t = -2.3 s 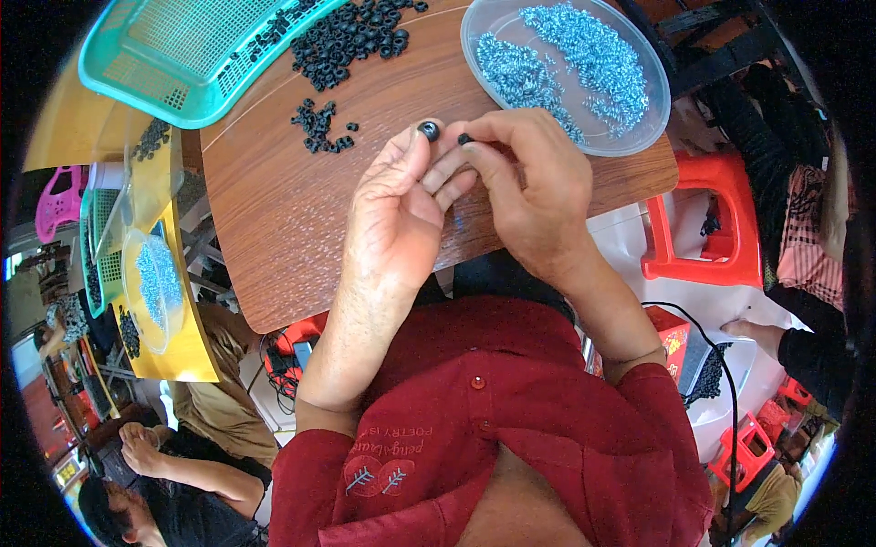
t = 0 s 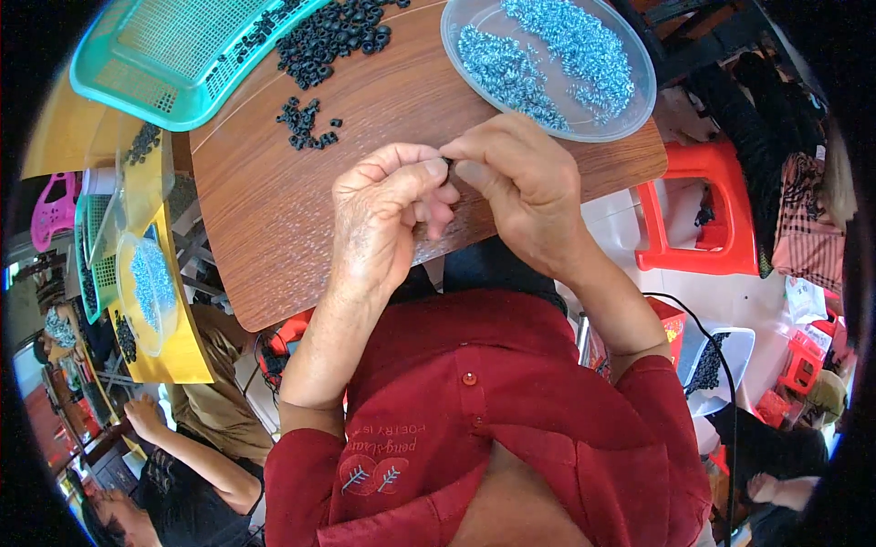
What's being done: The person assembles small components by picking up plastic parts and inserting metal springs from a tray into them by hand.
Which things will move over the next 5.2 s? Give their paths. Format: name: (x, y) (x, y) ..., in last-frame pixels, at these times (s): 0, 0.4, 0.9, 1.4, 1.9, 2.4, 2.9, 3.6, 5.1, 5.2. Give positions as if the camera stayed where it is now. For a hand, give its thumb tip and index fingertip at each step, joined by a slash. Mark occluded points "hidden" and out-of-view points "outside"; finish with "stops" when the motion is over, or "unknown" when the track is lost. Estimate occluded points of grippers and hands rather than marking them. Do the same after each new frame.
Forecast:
round black plastic housing: (446, 164) (454, 168) (450, 178) (446, 190) (450, 175) (475, 52) hidden hidden hidden hidden
left hand: (435, 166)/(439, 161) (434, 159)/(441, 157) (431, 177)/(446, 178) (432, 176)/(444, 182) (440, 170)/(449, 184) (470, 37)/(472, 54) outside (634, 200)/(604, 191) (670, 456)/(692, 436) (672, 415)/(680, 399)
right hand: (462, 173)/(460, 159) (449, 190)/(461, 161) (449, 208)/(460, 172) (451, 220)/(462, 194) (455, 191)/(459, 154) (493, 171)/(533, 105) (431, 235)/(452, 213) (384, 301)/(392, 281) (388, 289)/(393, 271) (440, 276)/(447, 258)

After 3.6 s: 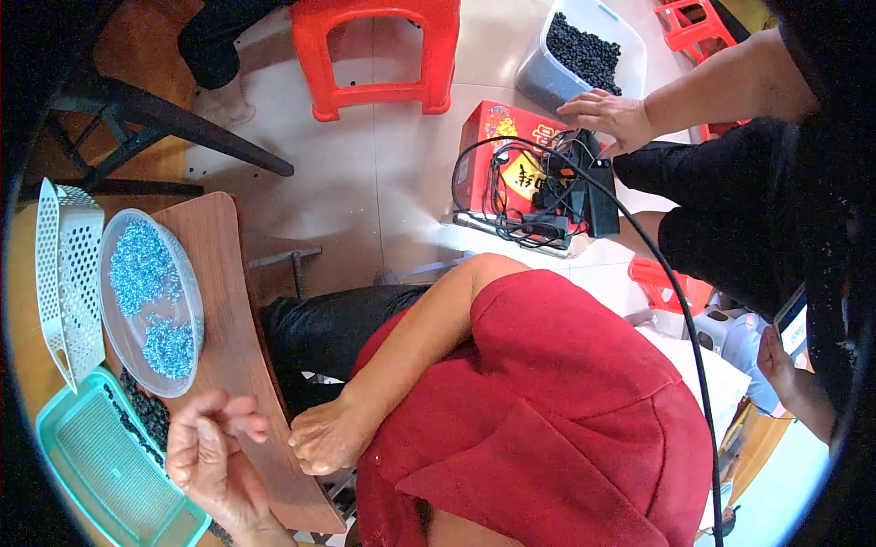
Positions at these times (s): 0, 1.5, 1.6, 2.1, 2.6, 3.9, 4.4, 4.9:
left hand: (198, 421)/(210, 394) (497, 455)/(510, 398) (458, 399)/(463, 350) (542, 239)/(569, 180) (384, 385)/(364, 326) outside (239, 519)/(223, 487) (246, 466)/(243, 451)
right hand: (333, 464)/(321, 454) (325, 459)/(314, 451) (325, 421)/(313, 410) (506, 343)/(492, 332) (389, 408)/(374, 407) (99, 513)/(113, 526) (125, 450)/(131, 454) (226, 466)/(213, 460)

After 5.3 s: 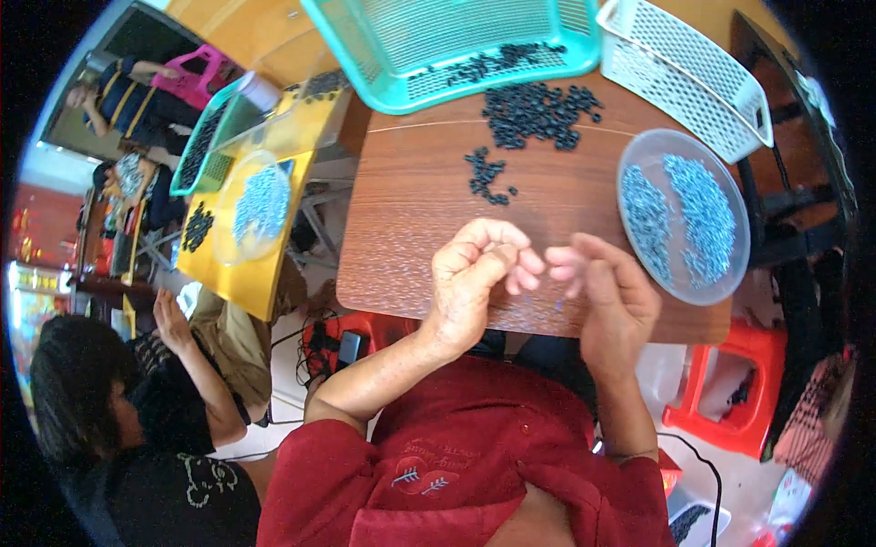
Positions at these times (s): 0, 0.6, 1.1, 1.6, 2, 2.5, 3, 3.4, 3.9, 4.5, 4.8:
round black plastic housing: hidden hidden hidden (553, 169) (579, 217) (569, 251) (572, 267) (574, 268) (585, 259) (573, 261) (555, 253)
small metal spring: hidden hidden hidden hidden hidden hidden hidden hidden hidden (584, 266) (564, 255)
left hand: (508, 245)/(519, 240) (496, 157)/(493, 126) (521, 144)/(514, 132) (549, 171)/(546, 167) (564, 213)/(576, 212) (566, 251)/(572, 244) (571, 271)/(576, 260) (572, 270)/(578, 261) (581, 259)/(588, 251) (567, 264)/(574, 253) (549, 256)/(554, 244)
right hand: (589, 267)/(578, 241) (697, 232)/(653, 168) (618, 231)/(606, 211) (603, 232)/(595, 212) (586, 230)/(594, 211) (625, 272)/(630, 250) (686, 217)/(680, 209) (681, 212)/(680, 207) (659, 247)/(661, 235) (585, 276)/(594, 267) (568, 273)/(572, 258)

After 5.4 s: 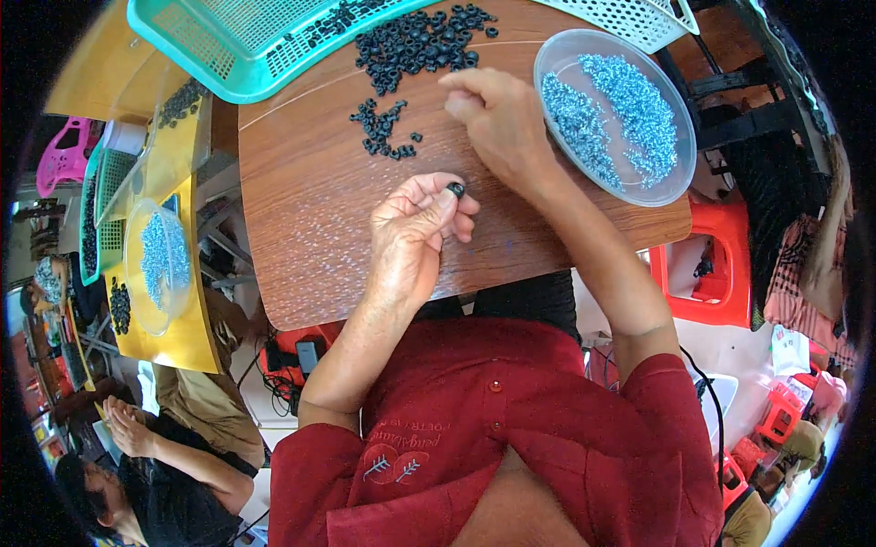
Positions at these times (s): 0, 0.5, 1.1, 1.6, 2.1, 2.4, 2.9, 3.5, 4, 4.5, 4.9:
round black plastic housing: (456, 190) (433, 194) (431, 187) (464, 181) (471, 196) (478, 208) (492, 217) (501, 221) (503, 222) (518, 226) (525, 221)
small metal spring: (458, 189) (435, 193) (434, 186) hidden hidden hidden hidden hidden hidden hidden hidden
small black plastic plunger: hidden hidden (443, 143) (480, 200) (489, 216) (494, 227) (509, 217) (513, 222) hidden hidden hidden
left hand: (448, 194)/(455, 185) (424, 200)/(436, 186) (423, 194)/(433, 182) (459, 188)/(460, 174) (460, 204)/(464, 190) (466, 215)/(471, 200) (488, 225)/(485, 205) (496, 226)/(494, 208) (501, 227)/(497, 205) (510, 224)/(508, 215) (510, 207)/(510, 204)
right hand: (456, 105)/(448, 81) (412, 103)/(406, 96) (452, 155)/(450, 146) (487, 206)/(488, 192) (493, 237)/(493, 221) (503, 240)/(505, 227) (518, 220)/(515, 206) (517, 229)/(516, 216) (517, 222)/(515, 215) (528, 232)/(526, 213) (513, 238)/(531, 207)

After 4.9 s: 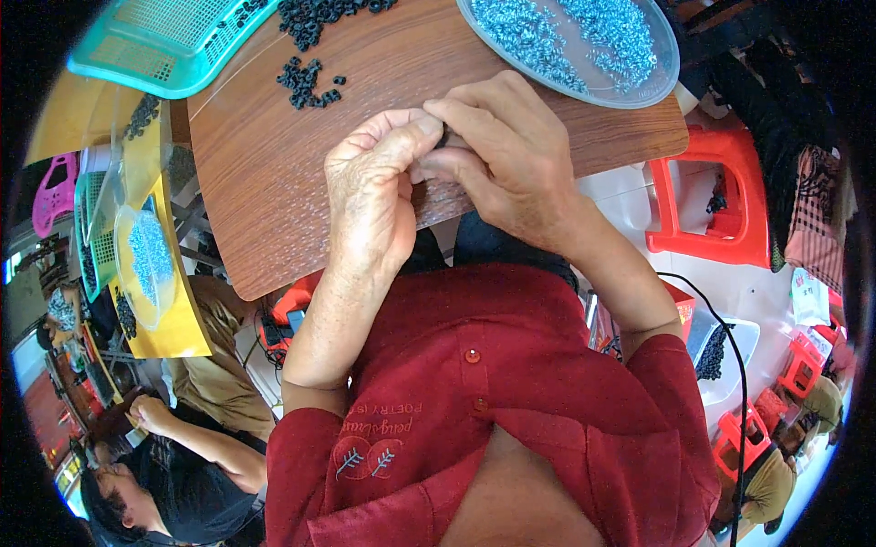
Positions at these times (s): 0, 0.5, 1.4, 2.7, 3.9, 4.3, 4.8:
round black plastic housing: hidden hidden hidden hidden (541, 145) (502, 115) (479, 124)
left hand: (421, 123)/(425, 120) (419, 122)/(446, 136) (330, 58)/(334, 45) (312, 6)/outside (540, 157)/(535, 120) (498, 126)/(492, 97) (481, 126)/(478, 124)
right hand: (438, 159)/(442, 115) (448, 137)/(441, 101) unknown

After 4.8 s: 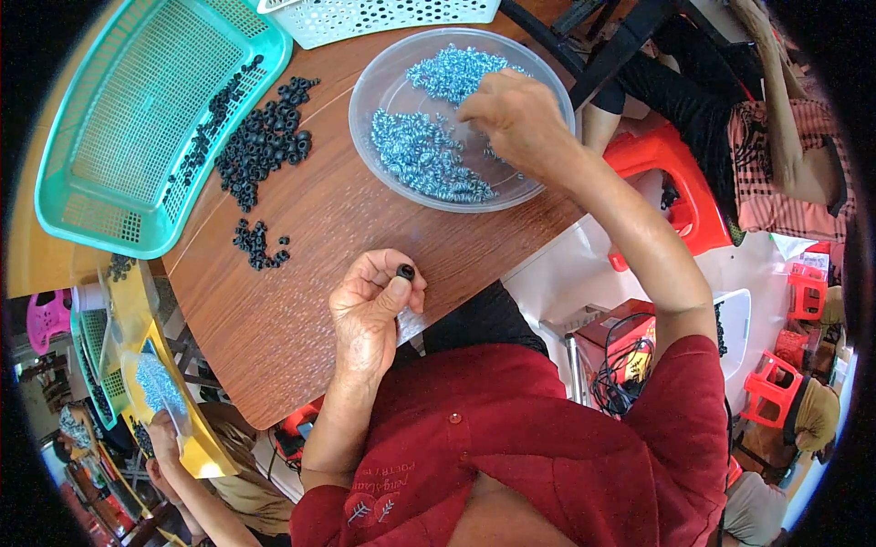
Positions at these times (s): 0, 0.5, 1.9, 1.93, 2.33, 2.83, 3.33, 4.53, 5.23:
round black plastic housing: (405, 272) (409, 276) (381, 310) (377, 310) (353, 291) (334, 297) (331, 300) (324, 305) (312, 287)
small metal spring: hidden hidden hidden hidden (353, 290) (335, 295) (331, 298) (325, 304) hidden
small black plastic plunger: hidden hidden hidden hidden hidden hidden hidden (314, 192) (322, 295)
left hand: (405, 277)/(405, 269) (407, 282)/(405, 273) (388, 323)/(376, 297) (386, 324)/(374, 297) (342, 306)/(352, 281) (326, 309)/(337, 289) (322, 312)/(331, 291) (315, 317)/(325, 297) (314, 296)/(309, 280)
right hand: (482, 119)/(466, 119) (470, 129)/(461, 128) (388, 314)/(399, 299) (388, 312)/(400, 300) (303, 162)/(296, 156) (304, 157)/(295, 154) (299, 161)/(288, 160) (322, 186)/(312, 184) (338, 303)/(321, 293)

